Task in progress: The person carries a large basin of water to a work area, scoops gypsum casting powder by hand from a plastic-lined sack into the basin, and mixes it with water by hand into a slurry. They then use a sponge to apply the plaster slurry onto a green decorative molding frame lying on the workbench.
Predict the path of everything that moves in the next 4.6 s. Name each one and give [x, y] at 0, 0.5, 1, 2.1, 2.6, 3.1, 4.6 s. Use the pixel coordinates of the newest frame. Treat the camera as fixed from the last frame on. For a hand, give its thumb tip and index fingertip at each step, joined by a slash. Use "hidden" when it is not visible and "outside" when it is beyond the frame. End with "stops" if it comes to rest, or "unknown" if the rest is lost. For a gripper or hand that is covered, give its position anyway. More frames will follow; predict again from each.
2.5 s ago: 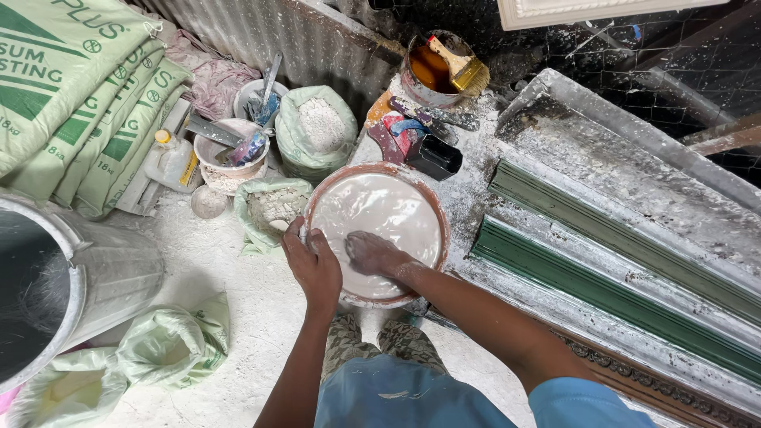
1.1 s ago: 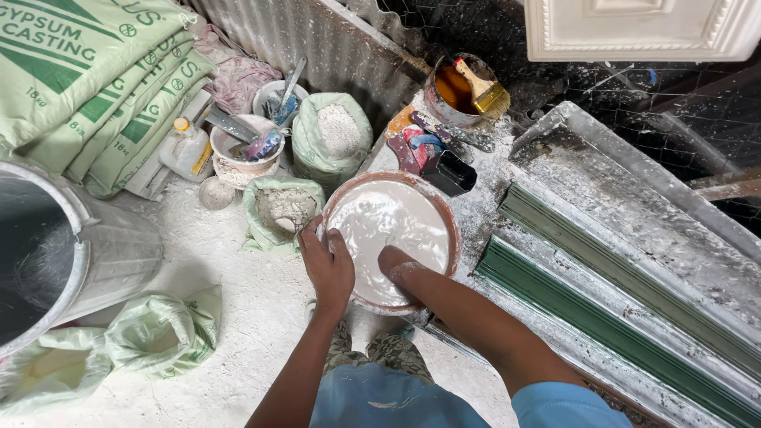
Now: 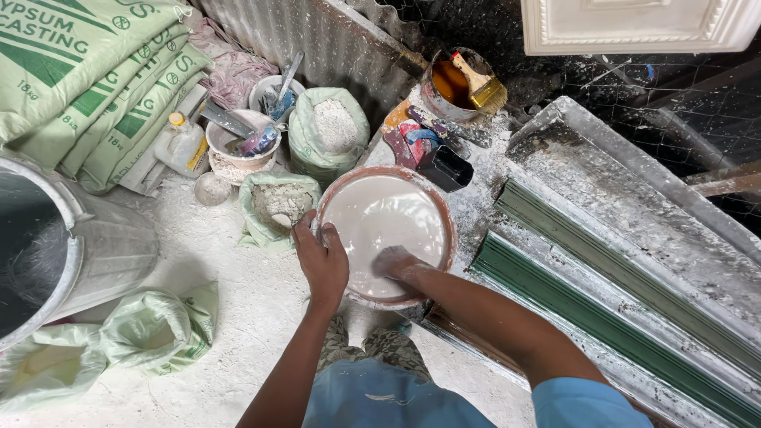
orange basin of plaster slurry: [384, 237] [384, 237] [385, 237] [381, 232] [368, 224] [369, 225] [376, 226]
left hand: [328, 226]/[313, 213] [328, 227]/[313, 213] [329, 226]/[313, 212] [325, 222]/[310, 208] [296, 217]/[285, 206] [302, 217]/[291, 207] [311, 215]/[299, 203]
right hand: [377, 263]/[383, 266] [383, 240]/[395, 246] [379, 254]/[384, 252] [382, 243]/[385, 231] [364, 218]/[373, 209] [350, 212]/[348, 211] [364, 234]/[362, 231]

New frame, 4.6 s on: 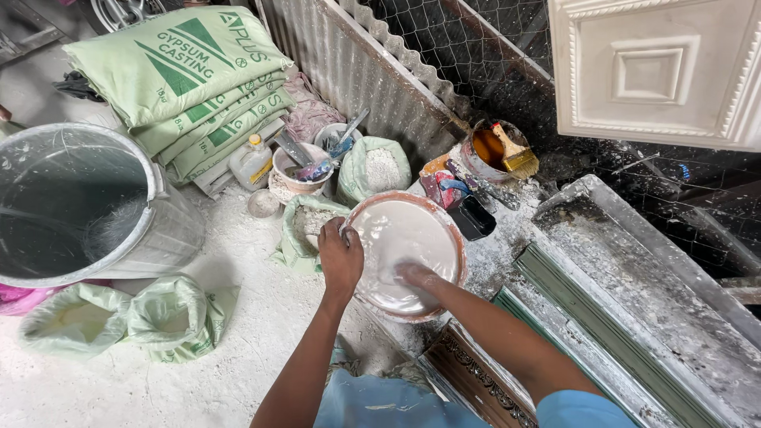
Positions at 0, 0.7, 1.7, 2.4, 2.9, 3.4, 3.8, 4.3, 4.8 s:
right hand: [390, 271]/[388, 269] [388, 277]/[386, 270] [410, 287]/[409, 274] [413, 292]/[407, 275] [401, 285]/[397, 269] [400, 289]/[397, 278] [395, 289]/[391, 278] [394, 298]/[400, 293] [407, 279]/[404, 272]

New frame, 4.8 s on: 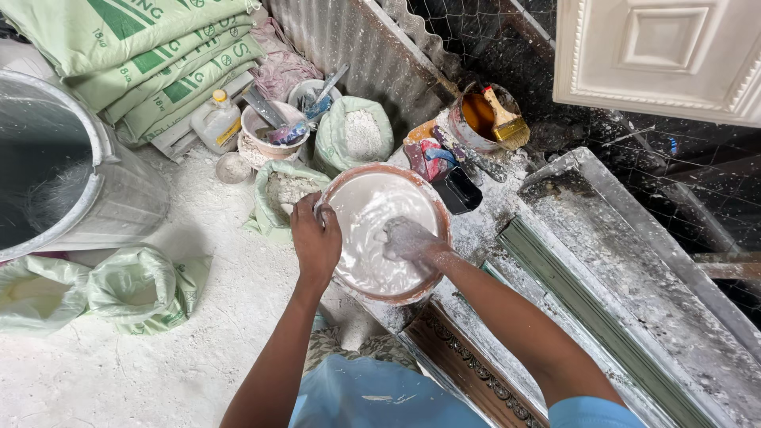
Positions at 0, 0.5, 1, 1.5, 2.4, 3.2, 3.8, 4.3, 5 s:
left hand: [325, 209]/[318, 196] [322, 203]/[315, 191] [308, 196]/[300, 189] [296, 195]/[291, 189] stops
right hand: [388, 251]/[384, 244] [372, 250]/[373, 245] [362, 246]/[362, 244] [355, 254]/[356, 252] [362, 234]/[364, 233] [369, 220]/[370, 221] [374, 240]/[374, 239] [355, 251]/[355, 246] [366, 245]/[367, 246]

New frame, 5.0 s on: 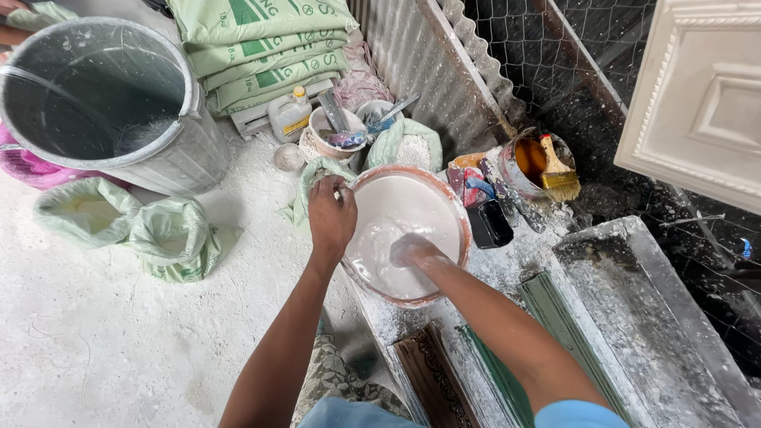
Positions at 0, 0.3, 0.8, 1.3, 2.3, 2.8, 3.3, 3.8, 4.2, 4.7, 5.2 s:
left hand: [344, 189]/[342, 183] [344, 189]/[341, 182] [349, 193]/[346, 185] [352, 196]/[349, 187] [357, 201]/[355, 191] [358, 202]/[357, 192] stops
right hand: [393, 260]/[393, 262] [387, 257]/[384, 257] [408, 262]/[407, 261] [385, 271]/[387, 269] [392, 284]/[404, 285] [388, 272]/[395, 267] [395, 291]/[399, 285] [419, 282]/[421, 276] [417, 289]/[418, 285] [417, 266]/[417, 261] [400, 284]/[400, 280]

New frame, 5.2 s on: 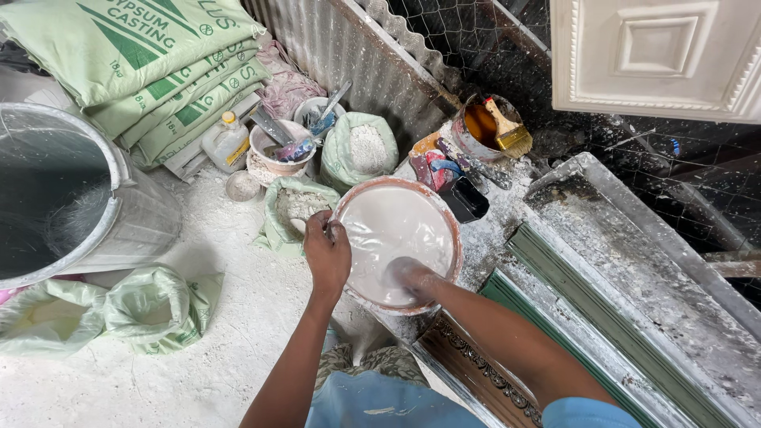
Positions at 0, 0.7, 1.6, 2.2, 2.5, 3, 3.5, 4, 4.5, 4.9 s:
right hand: [393, 277]/[391, 272] [377, 270]/[380, 267] [377, 294]/[388, 295] [403, 266]/[405, 266] [378, 263]/[377, 262] [379, 283]/[382, 280] [385, 265]/[384, 259] [396, 293]/[395, 285] [382, 259]/[381, 258] [379, 288]/[376, 279]

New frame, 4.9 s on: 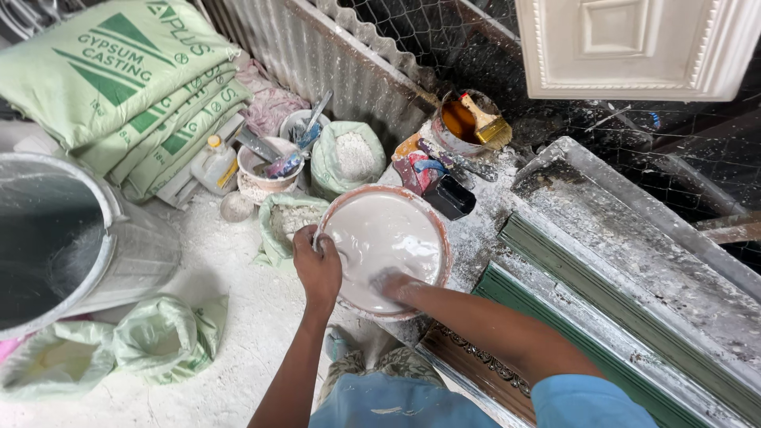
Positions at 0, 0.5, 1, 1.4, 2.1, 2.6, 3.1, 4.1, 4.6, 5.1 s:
right hand: [378, 291]/[374, 282] [369, 268]/[360, 248] [379, 286]/[373, 276] [368, 276]/[357, 263] [359, 268]/[351, 255] [400, 275]/[394, 267] [377, 284]/[383, 283] [378, 281]/[372, 273] [392, 281]/[388, 276] [392, 278]/[387, 275]

